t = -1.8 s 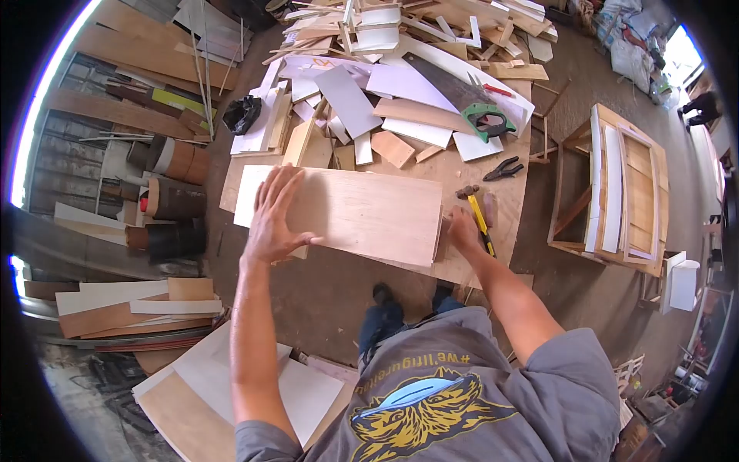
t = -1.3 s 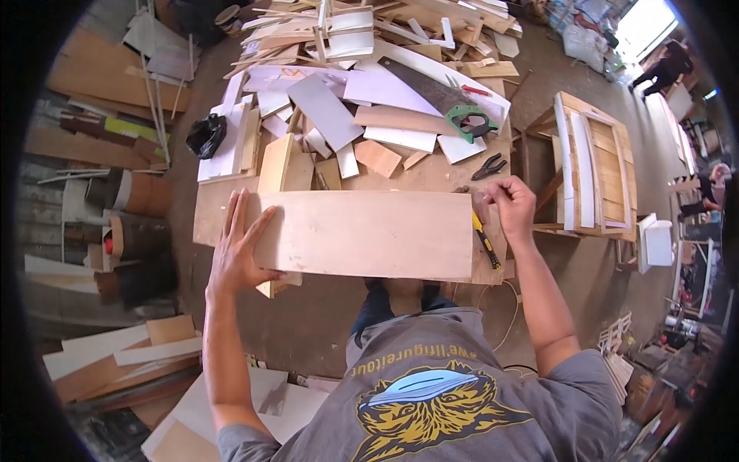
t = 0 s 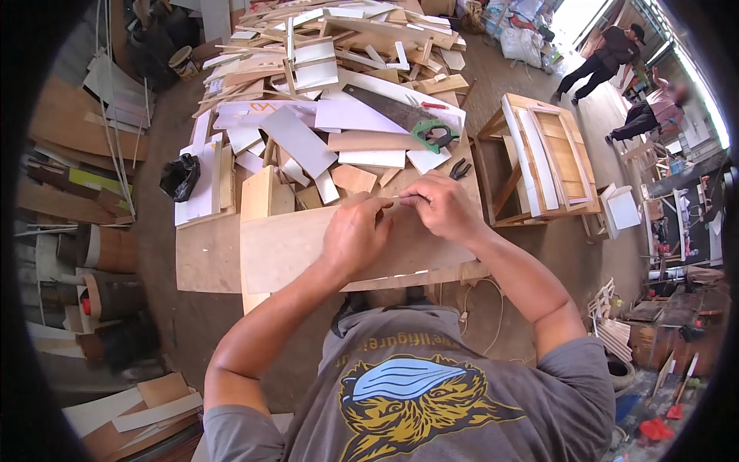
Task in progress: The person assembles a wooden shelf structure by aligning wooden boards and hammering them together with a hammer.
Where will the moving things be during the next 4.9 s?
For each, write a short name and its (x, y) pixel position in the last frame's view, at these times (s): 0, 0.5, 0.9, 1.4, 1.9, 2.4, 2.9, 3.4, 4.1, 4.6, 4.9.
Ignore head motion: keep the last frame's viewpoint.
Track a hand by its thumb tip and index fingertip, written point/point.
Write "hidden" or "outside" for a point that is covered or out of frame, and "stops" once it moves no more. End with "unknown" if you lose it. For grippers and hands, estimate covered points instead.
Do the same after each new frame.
yellow-handled hammer: (502, 252) (502, 252) (502, 252) (502, 252) (502, 252) (502, 252) (450, 215) (451, 208) (463, 182) stops
wooden shelf with plywood top board: (360, 248) (363, 245) (367, 244) (368, 243) (367, 243) (373, 238) (382, 231) (379, 234) (367, 241) stops
left hand: (389, 221)/(387, 207) (397, 211)/(392, 202) stops
right hand: (412, 198)/(406, 195) (413, 198)/(407, 197) (406, 196)/(406, 193) (404, 192)/(402, 191) (406, 197)/(407, 194) (433, 165)/(435, 166) (463, 240)/(467, 230) (464, 229)/(467, 221) (491, 199)/(485, 175) stops

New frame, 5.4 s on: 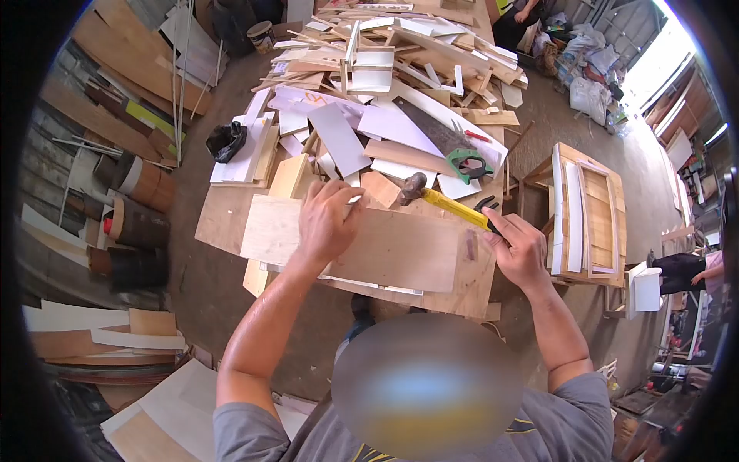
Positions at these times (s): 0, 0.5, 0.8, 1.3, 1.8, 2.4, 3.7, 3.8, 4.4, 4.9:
yellow-handled hammer: (453, 206) (439, 210) (435, 207) (457, 204) (445, 210) (437, 208) (438, 206) (443, 206) (439, 212) (435, 210)
left hand: (365, 202)/(362, 191) (361, 196)/(348, 207) (360, 195)/(346, 206) (359, 196)/(350, 205) (361, 194)/(353, 202) (358, 196)/(348, 208) stops
right hand: (487, 235)/(487, 210) (482, 235)/(475, 209) (482, 232)/(474, 205) (484, 226)/(483, 201) (478, 225)/(473, 199) (484, 221)/(470, 195) (487, 224)/(475, 198) (487, 226)/(477, 199) (485, 230)/(472, 204) (481, 232)/(471, 207)

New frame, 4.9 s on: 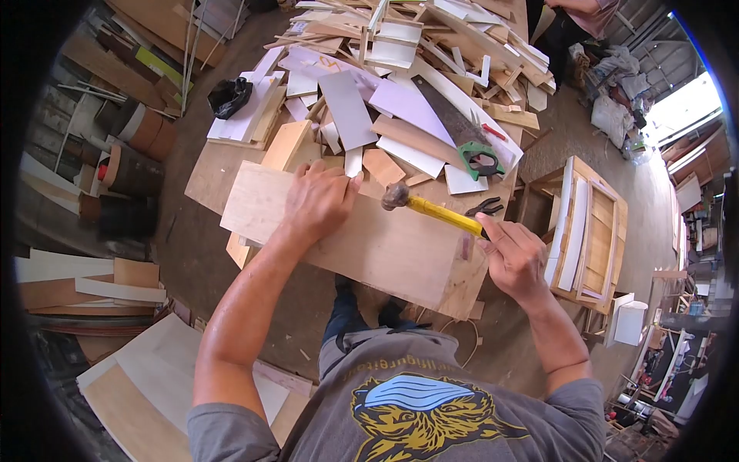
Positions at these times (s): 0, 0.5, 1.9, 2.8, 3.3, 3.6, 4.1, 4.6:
yellow-handled hammer: (439, 211) (437, 209) (483, 269) stops
wooden shelf with plywood top board: (342, 233) (342, 237) (362, 236) (341, 233) (312, 227) (296, 226) (301, 212) (308, 222)
left hand: (357, 180)/(341, 192) (357, 181)/(342, 194) (296, 201)/(286, 171) (239, 193)/(246, 198) (249, 259)/(252, 200) (241, 258)/(245, 175) (260, 240)/(282, 187) (270, 253)/(293, 218)
right hand: (485, 245)/(479, 217) (482, 245)/(479, 218) (433, 260)/(432, 253) (451, 235)/(451, 232) (426, 242)/(426, 238) (287, 223)/(290, 219) (299, 195)/(298, 189) (279, 200)/(273, 187)

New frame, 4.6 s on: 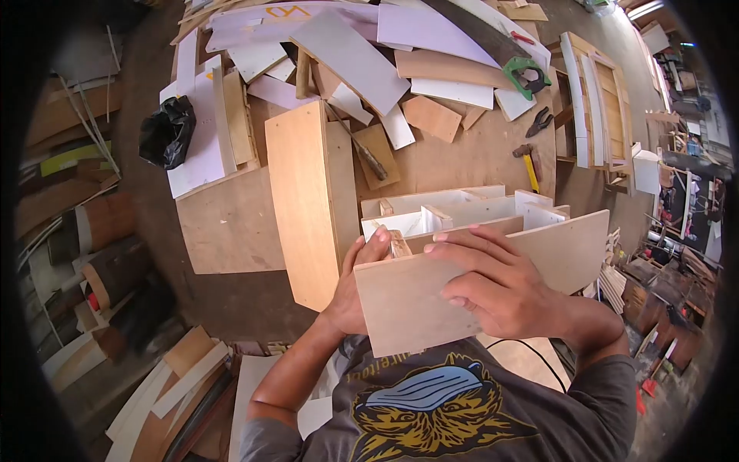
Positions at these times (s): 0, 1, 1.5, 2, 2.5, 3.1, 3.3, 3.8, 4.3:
wooden shelf with plywood top board: (479, 277) (485, 275) (484, 276) (481, 316) (495, 317) (495, 313) (489, 313) (498, 350) (520, 342)
small nail: hidden hidden hidden (442, 364) (445, 361) (445, 358) (445, 346) (438, 357) (425, 359)
left hand: (403, 308)/(405, 254) (379, 379)/(341, 259) (356, 302)/(387, 222) (376, 281)/(405, 232) (380, 296)/(401, 230) (375, 282)/(397, 228) (380, 293)/(400, 234) (383, 359)/(406, 362) (416, 364)/(422, 355)
right hand: (461, 293)/(457, 290) (453, 295)/(455, 288) (445, 337)/(438, 342) (447, 365)/(452, 364) (447, 357)/(453, 355) (447, 356)/(450, 351) (444, 344)/(447, 336) (444, 358)/(446, 356) (437, 359)/(439, 359)

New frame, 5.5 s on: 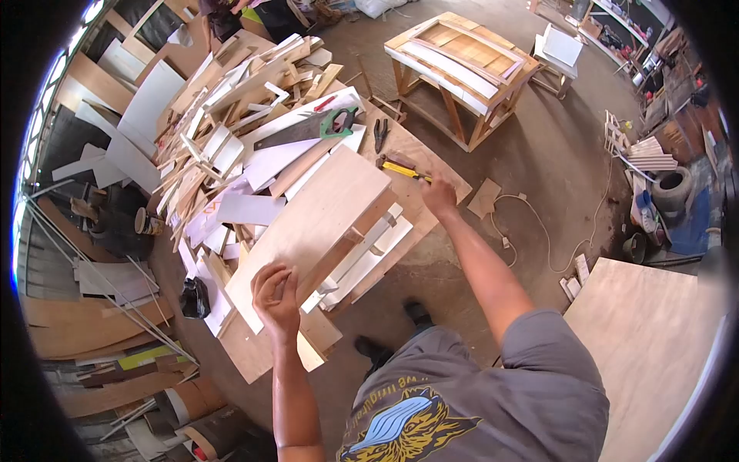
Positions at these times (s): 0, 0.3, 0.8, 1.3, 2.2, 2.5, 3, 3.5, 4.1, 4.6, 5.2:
yellow-handled hammer: (402, 170) (402, 170) (421, 181) (419, 179) (294, 311) (292, 311) (285, 316) (288, 311) (285, 315) (289, 315) (282, 309)
left hand: (293, 275)/(290, 273) (278, 276)/(273, 272) (261, 310)/(258, 307) (267, 312)/(263, 307) (266, 313)/(263, 312) (266, 313)/(262, 312) (268, 312)/(264, 312) (263, 318)/(257, 311) (249, 278)/(242, 259) (249, 278)/(243, 261) (238, 273)/(233, 258)
right hand: (422, 180)/(429, 171) (427, 193)/(431, 177) (427, 192)/(429, 195) (419, 237)/(425, 202) (336, 348)/(309, 322) (337, 347)/(309, 323) (330, 349)/(300, 328) (332, 347)/(302, 324) (327, 350)/(297, 328) (333, 349)/(305, 327) (320, 347)/(291, 325)

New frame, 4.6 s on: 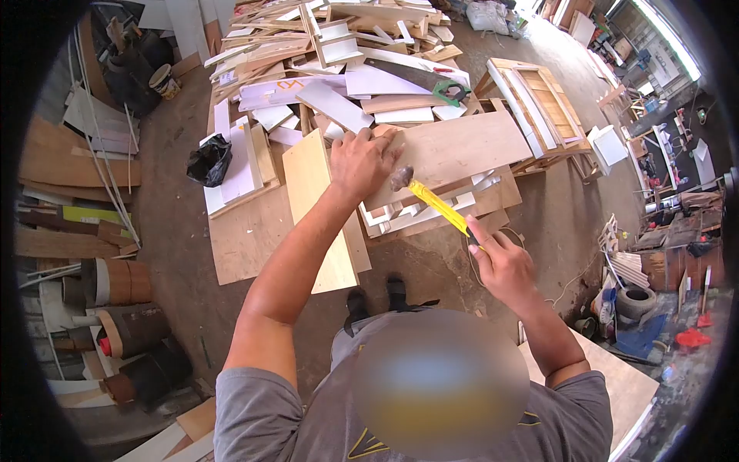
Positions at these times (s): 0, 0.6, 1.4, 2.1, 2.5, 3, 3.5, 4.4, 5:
yellow-handled hammer: (438, 204) (450, 193) (439, 152) (448, 188) (447, 199) (453, 189) (439, 196) (441, 197) (446, 194)
left hand: (397, 152)/(392, 134) (387, 140)/(382, 125) (330, 171)/(360, 142) (341, 159)/(359, 141) (341, 159)/(359, 141) (344, 158)/(360, 140) (345, 156)/(359, 141) stops
right hand: (476, 251)/(471, 218) (481, 241)/(481, 206) (446, 199)/(457, 170) (472, 230)/(473, 198) (482, 236)/(477, 204) (487, 229)/(481, 197) (484, 231)/(472, 200) stops

